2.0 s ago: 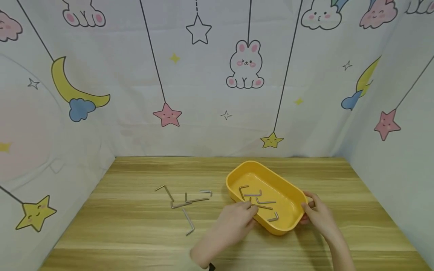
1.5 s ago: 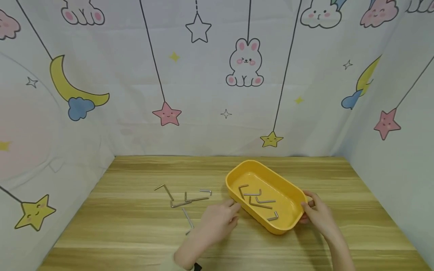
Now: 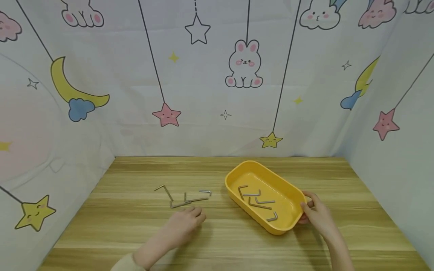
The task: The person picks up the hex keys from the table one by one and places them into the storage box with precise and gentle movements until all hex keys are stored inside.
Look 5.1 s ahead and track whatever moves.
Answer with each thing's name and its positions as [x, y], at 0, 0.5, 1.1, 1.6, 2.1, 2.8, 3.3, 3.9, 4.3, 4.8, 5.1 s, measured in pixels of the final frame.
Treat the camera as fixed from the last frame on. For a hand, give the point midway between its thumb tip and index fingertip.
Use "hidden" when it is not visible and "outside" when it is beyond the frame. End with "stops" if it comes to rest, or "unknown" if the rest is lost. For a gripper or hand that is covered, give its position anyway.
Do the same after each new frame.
silver L-shaped hex key: hidden hidden [192, 229] [194, 228] [196, 227] [204, 225] [213, 223] [227, 222] [240, 218] [258, 213] [268, 210]
left hand: [197, 220] [195, 221] [190, 220] [192, 220] [194, 218] [200, 218] [207, 216] [220, 216] [233, 214] [250, 208] [257, 203]

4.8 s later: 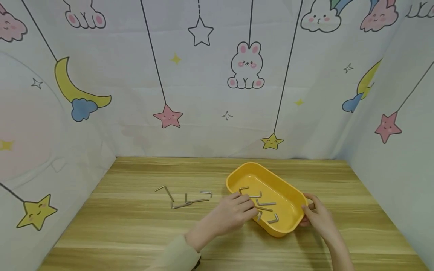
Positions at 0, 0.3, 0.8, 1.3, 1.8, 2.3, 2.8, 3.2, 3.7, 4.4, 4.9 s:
silver L-shaped hex key: [259, 215] [269, 212] [271, 213] [273, 210] [280, 213] [280, 217] [283, 216] [281, 213] stops
left hand: [251, 210] [258, 205] [262, 204] [265, 203] [273, 207] [275, 207] [275, 206] [275, 206] [274, 207] [269, 209] [260, 207]

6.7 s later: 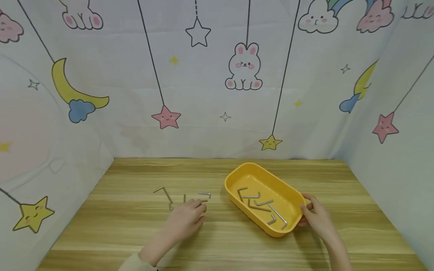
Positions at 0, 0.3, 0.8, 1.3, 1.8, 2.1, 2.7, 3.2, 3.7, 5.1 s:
left hand: [202, 214] [192, 213] [183, 206] [179, 204] [180, 203] [181, 203] [180, 204] [179, 204] [183, 205] [219, 197]

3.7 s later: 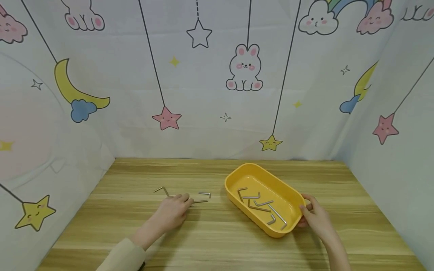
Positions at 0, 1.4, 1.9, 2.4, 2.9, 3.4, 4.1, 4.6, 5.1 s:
silver L-shaped hex key: hidden hidden [244, 190] [251, 187] [258, 187] [262, 189] [261, 189] [260, 188] [259, 192]
left hand: [184, 205] [220, 198] [234, 193] [241, 187] [249, 186] [253, 188] [253, 188] [253, 186] [253, 185]

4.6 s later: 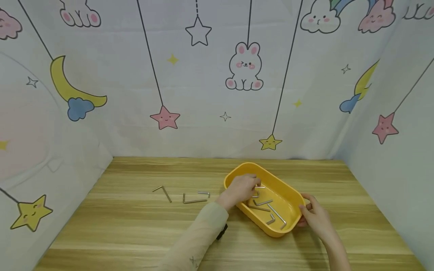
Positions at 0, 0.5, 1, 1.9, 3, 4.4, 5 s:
left hand: [252, 186] [252, 184] [253, 187] [238, 200] [209, 209] [200, 196] [200, 195]

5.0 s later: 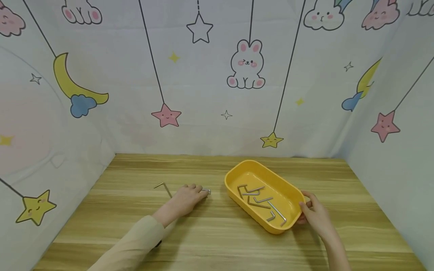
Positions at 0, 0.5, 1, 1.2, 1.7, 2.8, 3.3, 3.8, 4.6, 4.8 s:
left hand: [200, 194] [201, 194] [202, 195] [203, 195] [206, 196] [220, 189] [237, 181] [251, 181] [262, 194] [264, 196]

